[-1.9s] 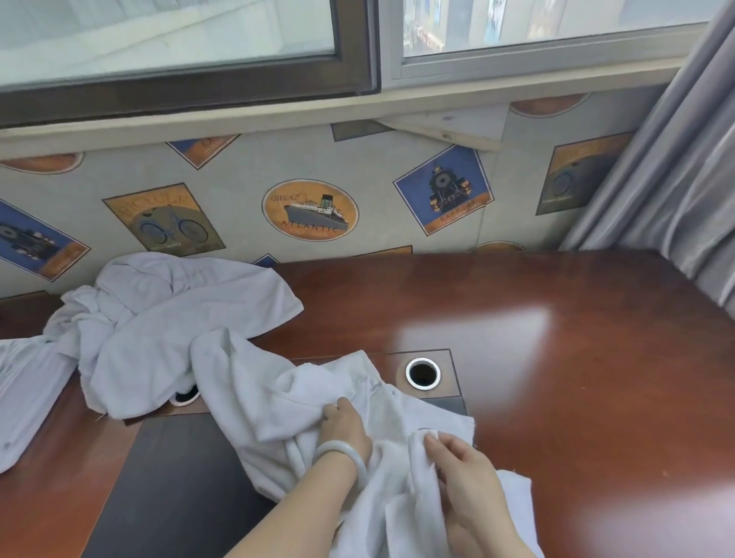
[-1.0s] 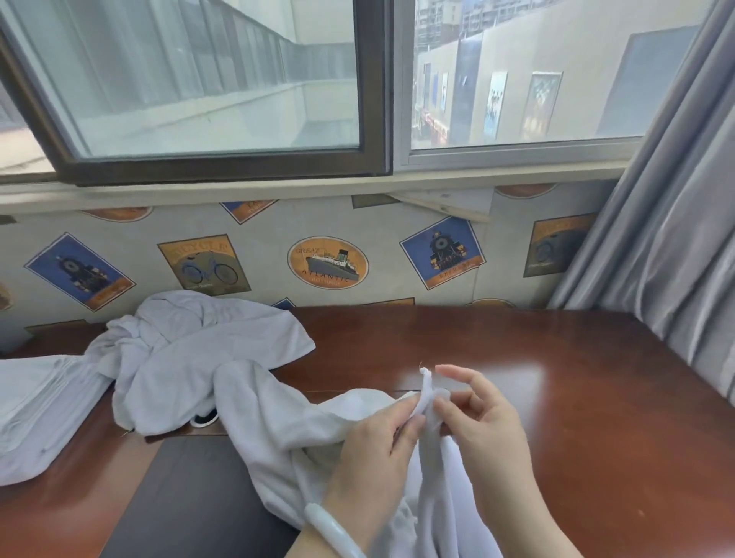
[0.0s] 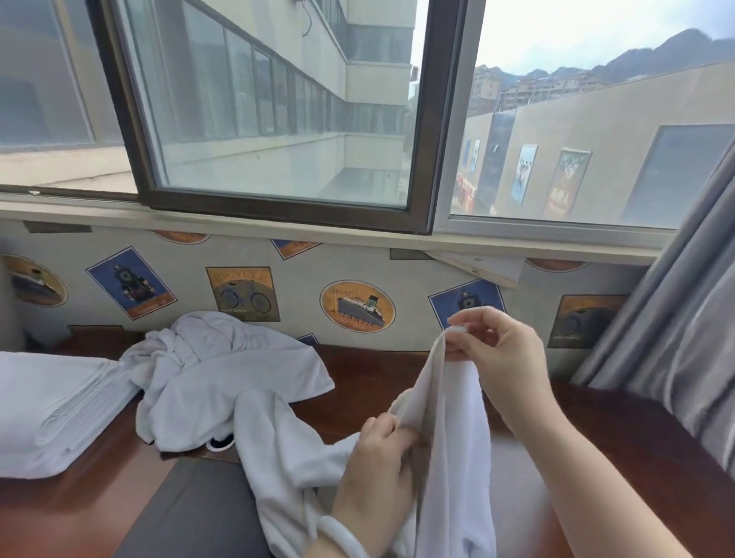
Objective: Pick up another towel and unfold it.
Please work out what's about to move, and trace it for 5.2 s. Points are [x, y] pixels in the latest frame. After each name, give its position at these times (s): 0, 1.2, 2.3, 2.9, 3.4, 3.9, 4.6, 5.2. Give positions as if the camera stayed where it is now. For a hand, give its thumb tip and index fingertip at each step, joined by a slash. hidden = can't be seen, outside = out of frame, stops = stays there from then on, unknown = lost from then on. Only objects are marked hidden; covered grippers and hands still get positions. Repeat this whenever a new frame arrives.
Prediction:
white towel: [436, 466] [463, 300] [464, 453] [445, 470] [439, 492] [450, 495] [421, 484] [450, 217]
left hand: [401, 453]/[424, 445] [392, 202]/[373, 195] [379, 352]/[351, 374] [379, 398]/[347, 397] [355, 440]/[356, 441] [398, 459]/[359, 458] [340, 417]/[338, 416] outside
right hand: [450, 336]/[449, 326] [644, 198]/[658, 187] [614, 316]/[617, 308] [603, 386]/[589, 369] [595, 385]/[583, 376] [597, 370]/[592, 361] [557, 400]/[557, 395] [685, 60]/[700, 54]

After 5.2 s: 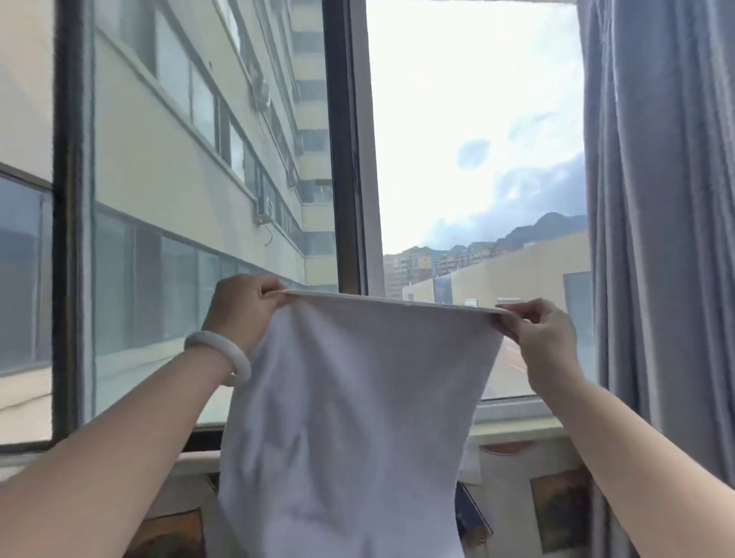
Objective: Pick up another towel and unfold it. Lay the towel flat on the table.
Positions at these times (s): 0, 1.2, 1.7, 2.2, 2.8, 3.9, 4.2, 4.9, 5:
white towel: [356, 472] outside outside outside outside outside outside outside outside

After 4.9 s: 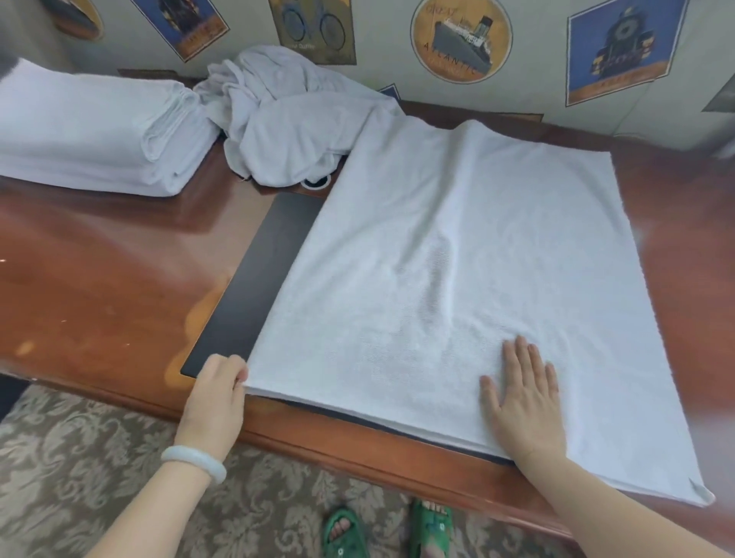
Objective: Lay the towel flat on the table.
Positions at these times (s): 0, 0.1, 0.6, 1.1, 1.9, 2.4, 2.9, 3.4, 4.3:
white towel: [471, 276] [471, 277] [466, 276] [459, 279] [467, 284] [464, 286] [458, 280] [450, 275] [461, 274]
left hand: [230, 384]/[238, 385] [238, 387]/[244, 382] [238, 383]/[249, 380] [307, 393]/[313, 391] [252, 358]/[241, 339] [250, 375]/[236, 380] [451, 364]/[449, 325] [511, 400]/[524, 371] [609, 503]/[611, 513]
right hand: [491, 377]/[514, 341] [491, 377]/[513, 342] [489, 378]/[512, 342] [461, 443]/[460, 436] [453, 417]/[444, 395] [396, 389]/[399, 347] [457, 391]/[466, 358] [682, 479]/[680, 464] [695, 503]/[713, 509]

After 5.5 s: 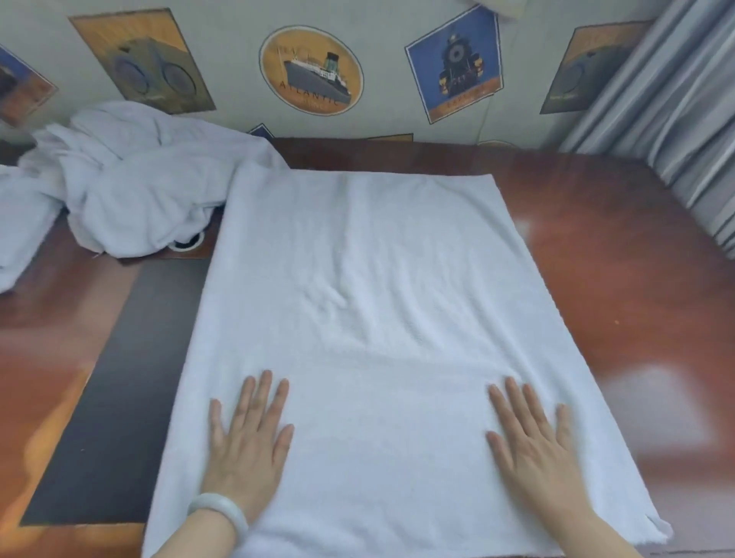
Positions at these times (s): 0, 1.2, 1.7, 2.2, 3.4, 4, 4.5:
white towel: [385, 334] [375, 328] [380, 321] [376, 317] [386, 275] [392, 261] [384, 255]
left hand: [282, 419]/[274, 389] [384, 356]/[381, 328] [389, 354]/[386, 316] [390, 349]/[384, 319] [300, 285]/[291, 273] [293, 293]/[282, 273] [284, 243]/[273, 223]
right hand: [496, 429]/[498, 392] [401, 383]/[408, 356] [501, 346]/[511, 319] [506, 320]/[520, 297] [354, 281]/[354, 260] [342, 221]/[351, 206] [349, 207]/[356, 196]

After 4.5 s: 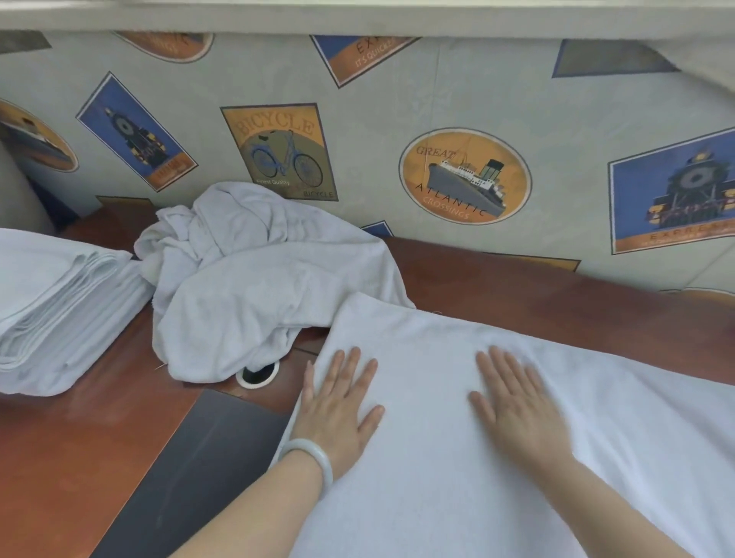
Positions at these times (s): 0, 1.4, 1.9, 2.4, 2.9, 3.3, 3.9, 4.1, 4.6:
white towel: [523, 489] [511, 484] [510, 488] [521, 479] [534, 478] [525, 483] [529, 479] [525, 475] [524, 475]
left hand: [372, 407]/[364, 367] [531, 422]/[512, 396] [522, 431]/[514, 388] [534, 421]/[514, 389] stops
right hand: [477, 387]/[486, 355] [690, 460]/[697, 437] outside outside outside/[731, 446] [679, 490]/[674, 467] outside outside [719, 403]/[733, 380]

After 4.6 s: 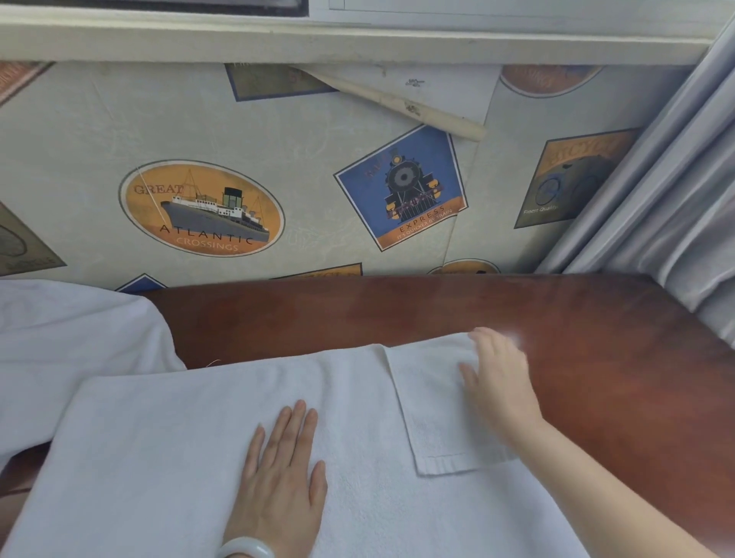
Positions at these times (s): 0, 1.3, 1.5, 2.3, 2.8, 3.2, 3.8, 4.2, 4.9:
white towel: [322, 512] [327, 497] [328, 493] [326, 500] [312, 504] [324, 504] [315, 529] outside outside
left hand: [315, 449]/[307, 415] [317, 459]/[310, 411] [317, 467]/[312, 417] [317, 470]/[310, 422] [210, 442]/[218, 398] [166, 417]/[159, 391] [115, 518]/[93, 483] [108, 536]/[91, 484] outside
right hand: [462, 360]/[468, 336] [489, 323]/[492, 335] [489, 318]/[495, 332] [373, 390]/[387, 366] [332, 398]/[341, 357] [331, 395]/[339, 357] [336, 393]/[342, 358] [154, 493]/[159, 435] outside/[158, 519]

